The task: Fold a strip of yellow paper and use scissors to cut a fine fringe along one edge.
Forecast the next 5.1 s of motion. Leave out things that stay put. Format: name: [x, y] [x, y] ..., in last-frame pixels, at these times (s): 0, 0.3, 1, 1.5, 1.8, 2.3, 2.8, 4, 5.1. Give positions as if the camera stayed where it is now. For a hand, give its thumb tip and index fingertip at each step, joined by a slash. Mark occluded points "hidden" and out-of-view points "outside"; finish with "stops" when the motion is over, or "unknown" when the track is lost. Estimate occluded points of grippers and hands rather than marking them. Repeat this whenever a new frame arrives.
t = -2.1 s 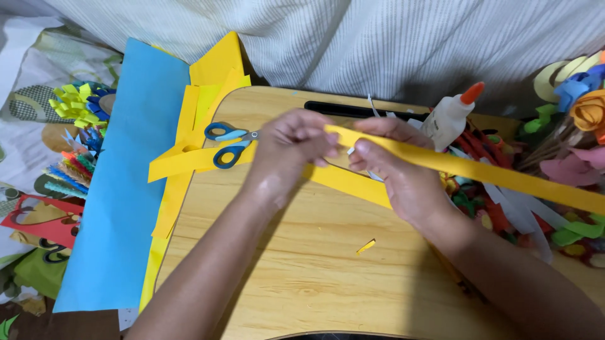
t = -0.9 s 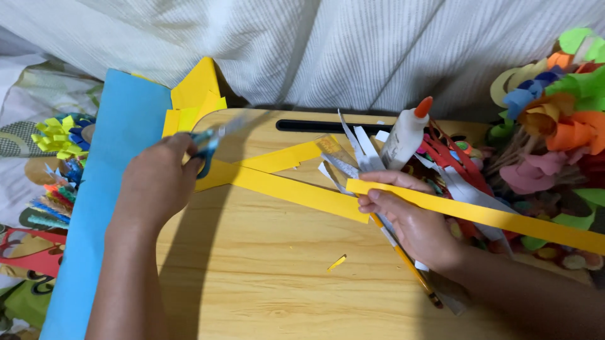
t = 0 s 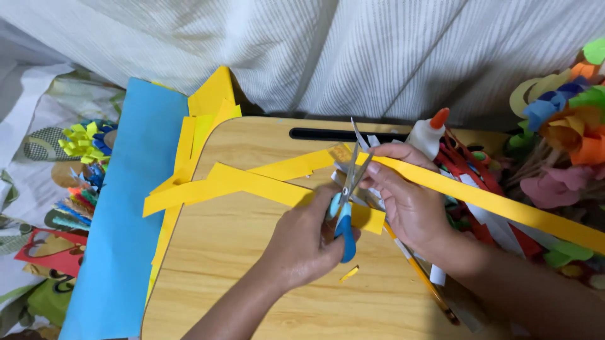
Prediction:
folded yellow paper strip: [487, 200] [477, 193] [466, 185] [463, 186] [465, 188] [464, 195] stops
left hand: [354, 234]/[345, 201] [353, 236]/[344, 205] [352, 237]/[341, 215] [353, 239]/[338, 220] [356, 241]/[339, 223] [355, 242]/[347, 225] [350, 243]/[344, 232] [344, 246]/[341, 234] [348, 245]/[340, 237]
right hand: [371, 166]/[373, 155] [369, 174]/[376, 161] [368, 180]/[375, 166] [364, 181]/[371, 169] [366, 180]/[374, 168] [368, 179]/[378, 170] stops

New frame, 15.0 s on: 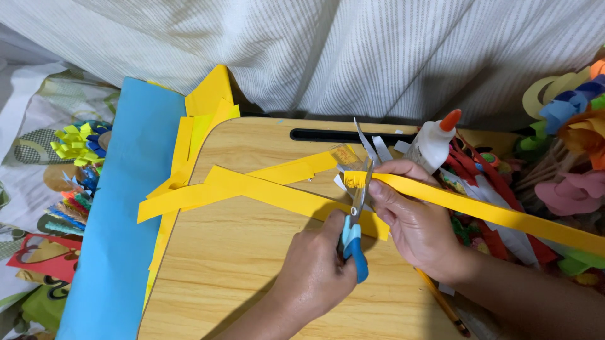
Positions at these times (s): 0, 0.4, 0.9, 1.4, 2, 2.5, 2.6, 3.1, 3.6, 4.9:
folded yellow paper strip: [477, 208] [477, 208] [477, 204] [474, 201] [474, 202] [474, 201] [473, 200] [472, 195] [472, 193] [466, 191]

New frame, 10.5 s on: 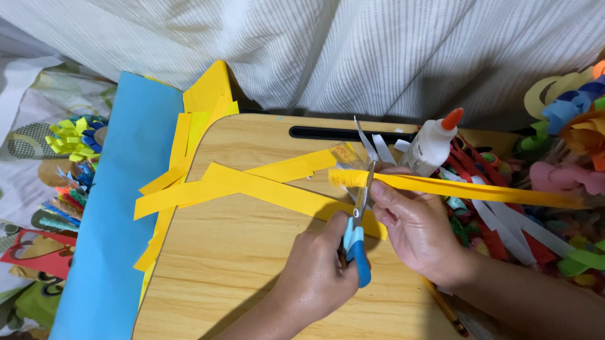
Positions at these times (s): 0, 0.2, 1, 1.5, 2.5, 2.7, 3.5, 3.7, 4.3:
folded yellow paper strip: [458, 189] [453, 187] [454, 187] [445, 188] [449, 187] [441, 187] [431, 184] [436, 183] [430, 181]
right hand: [376, 189]/[382, 179] [376, 187]/[379, 179] [375, 189]/[376, 181] [372, 190]/[374, 181] [374, 185]/[374, 173] [371, 187]/[369, 177] [369, 188]/[371, 182] [372, 185]/[372, 175] [369, 189]/[375, 187]

